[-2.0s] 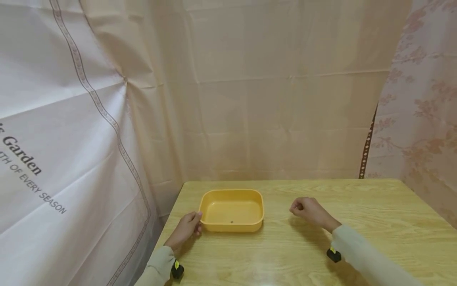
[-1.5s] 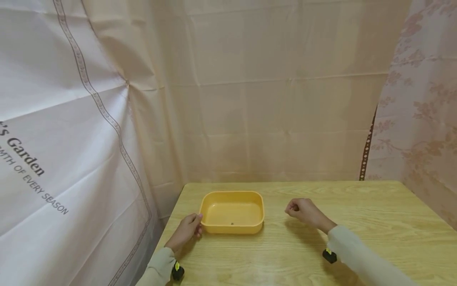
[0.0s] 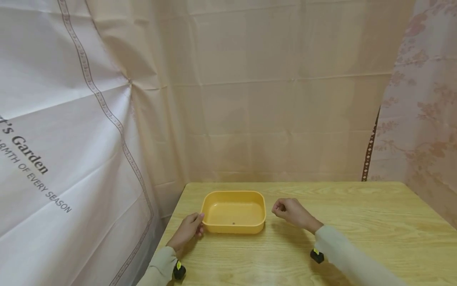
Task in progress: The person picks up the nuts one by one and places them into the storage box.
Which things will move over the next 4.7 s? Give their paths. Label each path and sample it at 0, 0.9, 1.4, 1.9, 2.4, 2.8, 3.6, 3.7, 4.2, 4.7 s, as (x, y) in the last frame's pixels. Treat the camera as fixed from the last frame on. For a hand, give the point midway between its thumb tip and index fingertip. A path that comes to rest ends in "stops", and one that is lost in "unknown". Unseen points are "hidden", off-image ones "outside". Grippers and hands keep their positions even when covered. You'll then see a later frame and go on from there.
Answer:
small metal nut: (273, 211) (266, 214) (264, 216) (263, 216) (230, 214) stops
right hand: (274, 211) (265, 214) (264, 216) (264, 216) (265, 215) (273, 215) (299, 218) (302, 218) (312, 221) (314, 220)

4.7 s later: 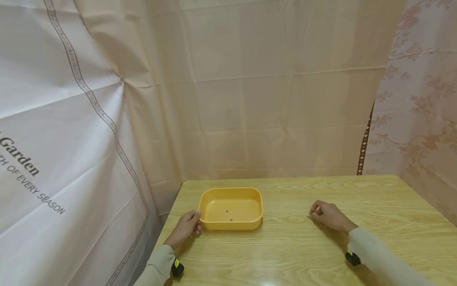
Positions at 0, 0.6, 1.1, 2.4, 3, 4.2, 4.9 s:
small metal nut: hidden (313, 218) (314, 218) (315, 216) (311, 212) (296, 208) (288, 206)
right hand: (310, 215) (315, 219) (316, 221) (316, 215) (312, 212) (297, 208) (289, 207)

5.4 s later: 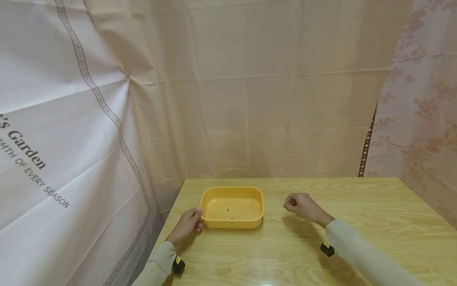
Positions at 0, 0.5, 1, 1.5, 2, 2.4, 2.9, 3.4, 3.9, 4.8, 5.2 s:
small metal nut: (283, 206) (278, 205) (273, 205) (267, 205) (263, 205) (260, 207) (259, 208) (257, 210) (259, 211) (231, 216) (231, 216)
right hand: (285, 206) (279, 206) (274, 206) (268, 206) (264, 206) (261, 207) (259, 209) (258, 211) (260, 212) (267, 210) (277, 211)

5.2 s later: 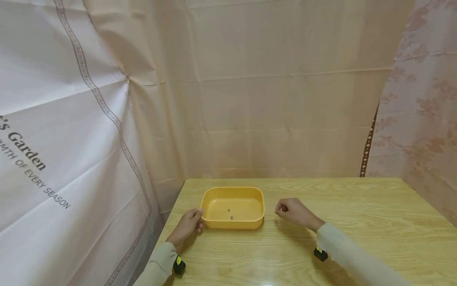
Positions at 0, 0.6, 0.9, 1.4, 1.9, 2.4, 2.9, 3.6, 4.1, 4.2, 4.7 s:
small metal nut: hidden hidden hidden hidden hidden (312, 221) (312, 222) (312, 217) (308, 215) (306, 215) (301, 214)
right hand: (277, 212) (296, 214) (305, 216) (312, 218) (310, 218) (313, 222) (314, 223) (312, 217) (308, 215) (307, 215) (301, 214)

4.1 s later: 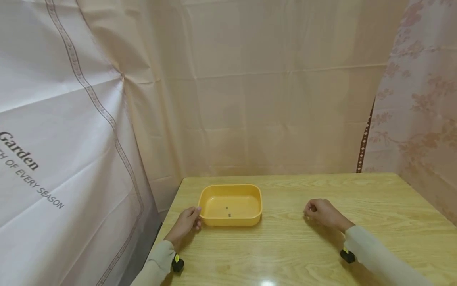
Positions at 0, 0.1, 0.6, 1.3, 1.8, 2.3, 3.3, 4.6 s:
small metal nut: (305, 212) (303, 211) (298, 211) (289, 209) (284, 208) (278, 207) (265, 205) (258, 208)
right hand: (305, 212) (304, 212) (298, 211) (290, 208) (284, 208) (279, 207) (267, 205) (258, 209)

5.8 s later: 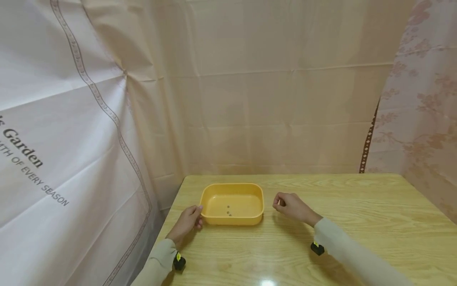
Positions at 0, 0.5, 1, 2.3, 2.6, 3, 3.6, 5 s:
right hand: (275, 206) (288, 208) (304, 212) (313, 212) (311, 212) (313, 215) (314, 217) (307, 210)

